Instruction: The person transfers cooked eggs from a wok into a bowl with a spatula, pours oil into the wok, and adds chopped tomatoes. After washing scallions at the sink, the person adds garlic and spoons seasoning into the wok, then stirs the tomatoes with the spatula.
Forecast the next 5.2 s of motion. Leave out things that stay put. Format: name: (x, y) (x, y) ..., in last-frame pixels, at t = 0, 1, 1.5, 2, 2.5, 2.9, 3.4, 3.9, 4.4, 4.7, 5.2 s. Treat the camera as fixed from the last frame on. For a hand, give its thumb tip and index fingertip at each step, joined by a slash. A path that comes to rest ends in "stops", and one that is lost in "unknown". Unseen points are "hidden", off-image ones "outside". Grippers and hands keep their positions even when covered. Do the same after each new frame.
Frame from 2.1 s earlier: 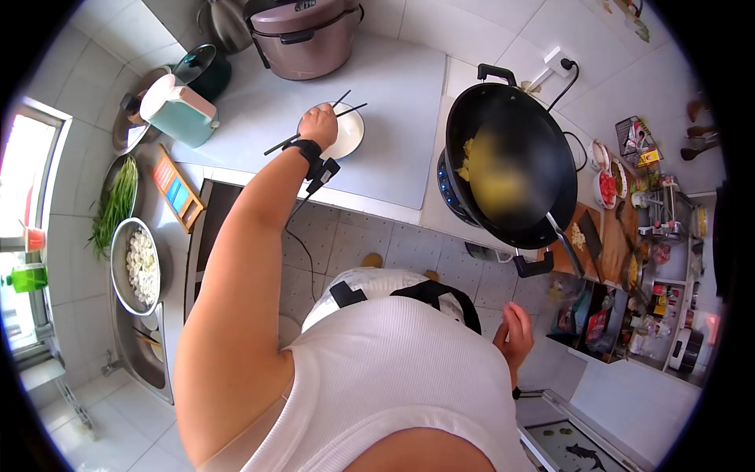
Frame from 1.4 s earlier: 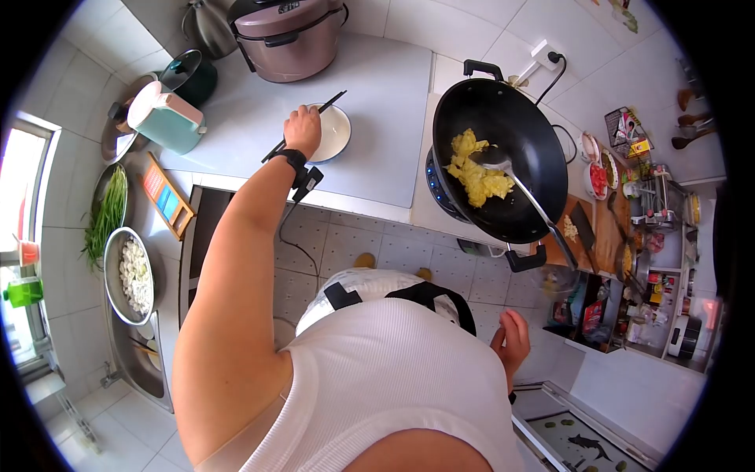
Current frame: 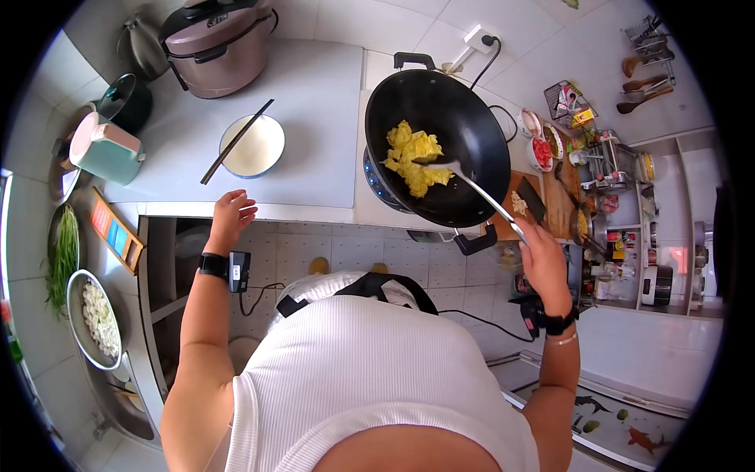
pair of dark chopsticks: (236, 140) (236, 140) (236, 140) (236, 140) (235, 133) (235, 131) (224, 129) (230, 184) (230, 194) (234, 213) (248, 197)
white bowl with blue rim: (252, 145) (252, 145) (252, 145) (252, 145) (252, 145) (252, 145) (252, 145) (254, 144) (259, 154) (272, 167) (321, 154)
metal spatula with black grip: (481, 194) (474, 198) (493, 213) (519, 188) (474, 159) (467, 159) (478, 181) (457, 165) (489, 192) (465, 163) (470, 162)
yellow scrambled eggs: (414, 158) (413, 143) (418, 144) (420, 146) (410, 132) (400, 143) (400, 149) (400, 146) (399, 150) (395, 132) (402, 122)
left hand: (245, 195)/(246, 193) (364, 198)/(366, 173) (385, 211)/(384, 198) (299, 177)/(297, 163) (229, 141)/(227, 129) (231, 138)/(232, 132) (225, 137)/(222, 135) (244, 168)/(240, 173) (245, 186)/(242, 189) (249, 206)/(242, 212) (270, 196)/(263, 200)
right hand: (527, 244)/(522, 221) (512, 265)/(514, 242) (528, 271)/(529, 250) (552, 229)/(551, 216) (506, 179)/(499, 181) (516, 213)/(515, 193) (518, 196)/(510, 201) (507, 224)/(506, 203) (532, 205)/(526, 209) (492, 185)/(485, 186) (498, 192)/(488, 190)

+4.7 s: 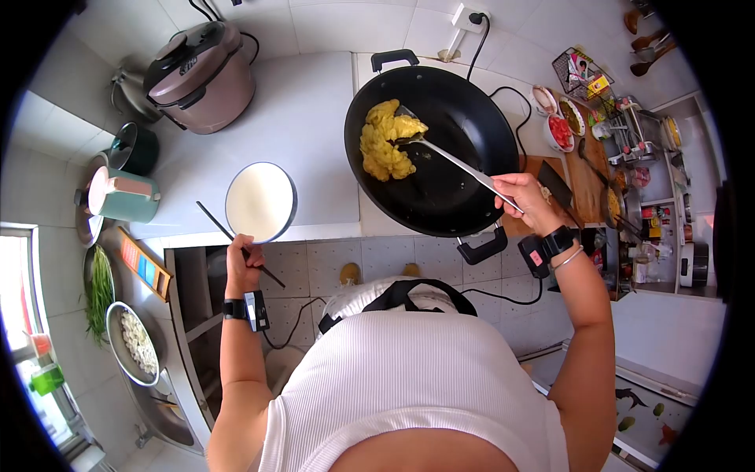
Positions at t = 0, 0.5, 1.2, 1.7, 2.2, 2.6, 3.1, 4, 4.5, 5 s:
pair of dark chopsticks: (239, 244) (238, 236) (327, 178) (353, 175) (281, 247) (265, 274) (304, 227) (269, 271) (261, 292) (284, 256)
white bowl with blue rim: (261, 202) (282, 191) (394, 163) (415, 161) (344, 211) (322, 231) (365, 193) (326, 225) (312, 240) (346, 212)
metal spatula with black grip: (460, 164) (462, 163) (525, 167) (517, 169) (509, 162) (456, 154) (502, 154) (507, 183) (458, 156) (491, 161)
yellow scrambled eggs: (387, 139) (392, 128) (437, 108) (398, 160) (330, 204) (311, 219) (350, 185) (313, 214) (300, 227) (328, 203)
left hand: (252, 236)/(246, 244) (257, 233)/(252, 237) (353, 181)/(354, 184) (378, 184)/(381, 185) (308, 251)/(305, 251) (291, 274)/(289, 276) (330, 228)/(330, 226) (298, 271)/(294, 272) (289, 288)/(284, 292) (313, 256)/(311, 258)
right hand: (495, 184)/(488, 185) (502, 191)/(491, 189) (582, 214)/(567, 205) (579, 234)/(579, 213) (546, 173)/(541, 176) (499, 164)/(490, 166) (565, 189)/(550, 181) (550, 179)/(543, 184) (501, 166)/(491, 166) (542, 182)/(528, 180)

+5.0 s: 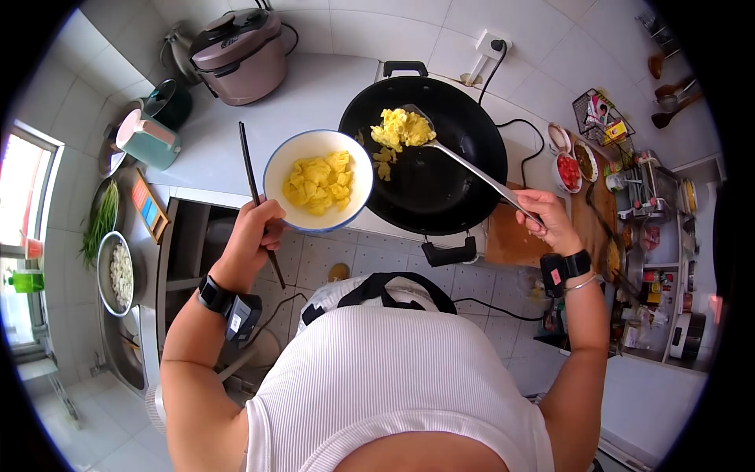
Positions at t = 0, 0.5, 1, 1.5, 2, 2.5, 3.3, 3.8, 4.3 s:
pair of dark chopsticks: (257, 205) (310, 168) (315, 178) (243, 224) (250, 231) (272, 203) (262, 197) (258, 216) (260, 225)
white bowl with blue rim: (319, 179) (368, 154) (373, 159) (297, 195) (293, 201) (309, 180) (299, 170) (298, 189) (301, 197)
metal spatula with black grip: (474, 170) (482, 167) (464, 163) (472, 207) (458, 161) (441, 147) (350, 138) (504, 172) (470, 159)
yellow scrambled eggs: (319, 183) (369, 146) (371, 162) (300, 196) (294, 202) (311, 181) (299, 176) (299, 193) (300, 201)
left hand: (280, 209)/(278, 212) (333, 173)/(329, 173) (337, 181)/(334, 182) (266, 227)/(260, 229) (267, 232)/(266, 232) (286, 202)/(285, 204) (276, 193)/(277, 192) (274, 215)/(271, 215) (275, 222)/(275, 225)
right hand: (522, 197)/(510, 195) (554, 212)/(540, 203) (537, 234)/(538, 208) (523, 214)/(514, 218) (501, 168)/(494, 173) (491, 150)/(483, 149) (444, 152)/(427, 130) (550, 180)/(544, 184) (516, 164)/(511, 168)

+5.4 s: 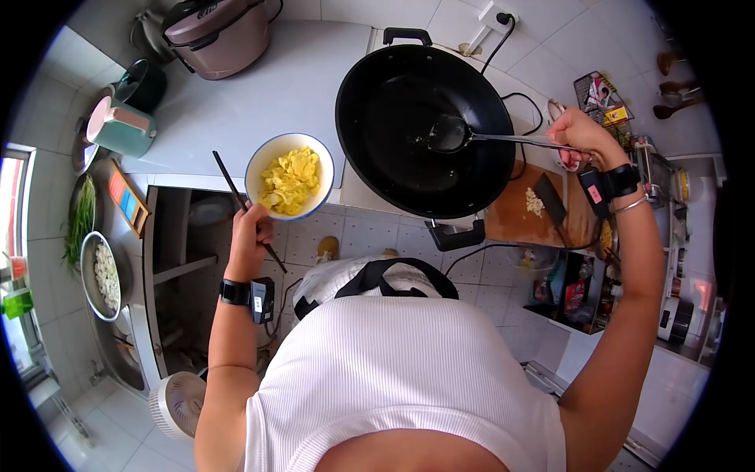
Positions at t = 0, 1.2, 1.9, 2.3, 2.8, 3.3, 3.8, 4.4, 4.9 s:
pair of dark chopsticks: (247, 212) (240, 217) (247, 199) (239, 179) (226, 195) (206, 177) (201, 164) (193, 133) (202, 123)
white bowl with blue rim: (290, 176) (282, 179) (292, 167) (279, 144) (267, 164) (232, 143) (217, 125) stops
metal spatula with black grip: (507, 138) (487, 150) (437, 126) (374, 113) (290, 175) (268, 160) (268, 139) stops
yellow scrambled eggs: (290, 181) (283, 182) (292, 171) (278, 150) (268, 175) (233, 151) (214, 127) stops
left hand: (265, 208)/(262, 213) (258, 212)/(255, 215) (265, 195)/(262, 198) (257, 175)/(254, 177) (243, 192)/(243, 194) (219, 169)/(218, 168) (208, 147)/(212, 150) (192, 143)/(190, 127) (202, 127)/(200, 106)
right hand: (554, 138)/(554, 146) (539, 150)/(535, 157) (500, 133)/(491, 134) (486, 140)/(473, 114) (387, 212)/(366, 194) (323, 193)/(317, 173) (321, 165)/(317, 156) (350, 220)/(344, 214) (427, 293)/(426, 282)

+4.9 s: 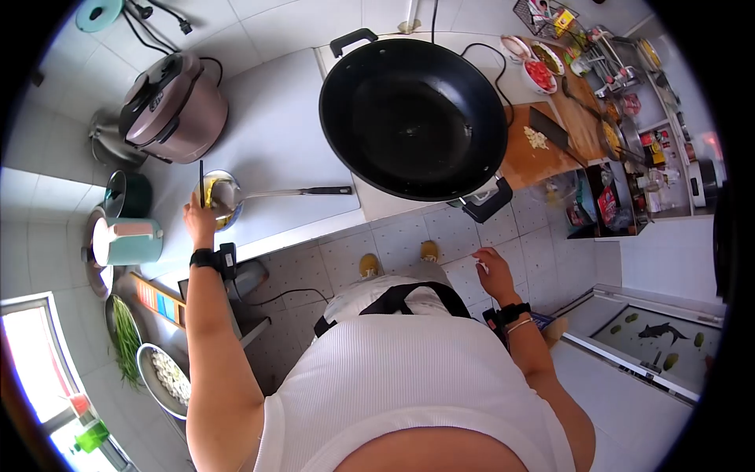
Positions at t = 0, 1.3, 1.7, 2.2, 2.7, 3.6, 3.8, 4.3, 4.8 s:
clear plastic cooking oil bottle: hidden hidden (652, 182) (652, 182) (653, 182) (656, 125) (624, 102) (551, 85) (530, 89)
left hand: (203, 208)/(193, 190) (424, 234)/(412, 225) (455, 228)/(443, 219) (534, 219)/(531, 216) (572, 205)/(564, 197) (506, 217)/(476, 219) (485, 222)/(452, 224) (450, 245)/(419, 247) (404, 204)/(373, 192)
right hand: (480, 266)/(475, 257) (562, 243)/(560, 238) (599, 237)/(597, 232) (654, 207)/(653, 207) (653, 187)/(656, 189) (668, 133)/(668, 127) (638, 105)/(639, 99) (566, 91)/(572, 83) (535, 99)/(541, 90)

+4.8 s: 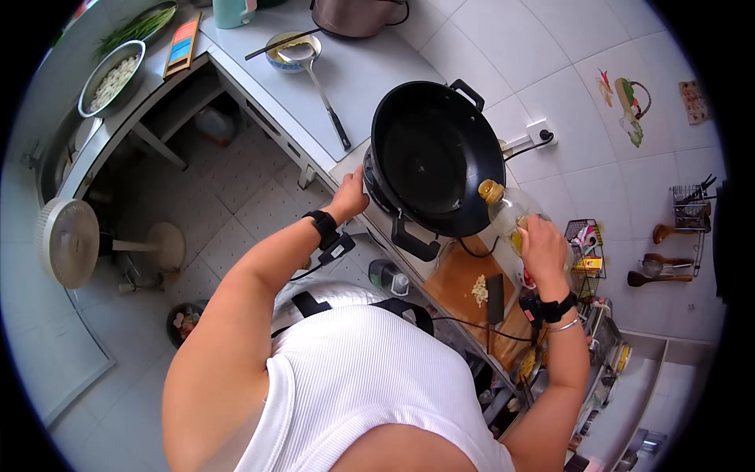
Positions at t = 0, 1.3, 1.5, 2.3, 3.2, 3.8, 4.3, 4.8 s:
clear plastic cooking oil bottle: (525, 224) (537, 233) (536, 232) (540, 229) (547, 225) (527, 151) (536, 190) (527, 224)
right hand: (522, 229)/(532, 229) (525, 234)/(527, 231) (525, 234)/(527, 232) (531, 235)/(530, 230) (535, 235)/(535, 229) (512, 149)/(511, 147) (524, 193)/(528, 191) (552, 228)/(548, 232)

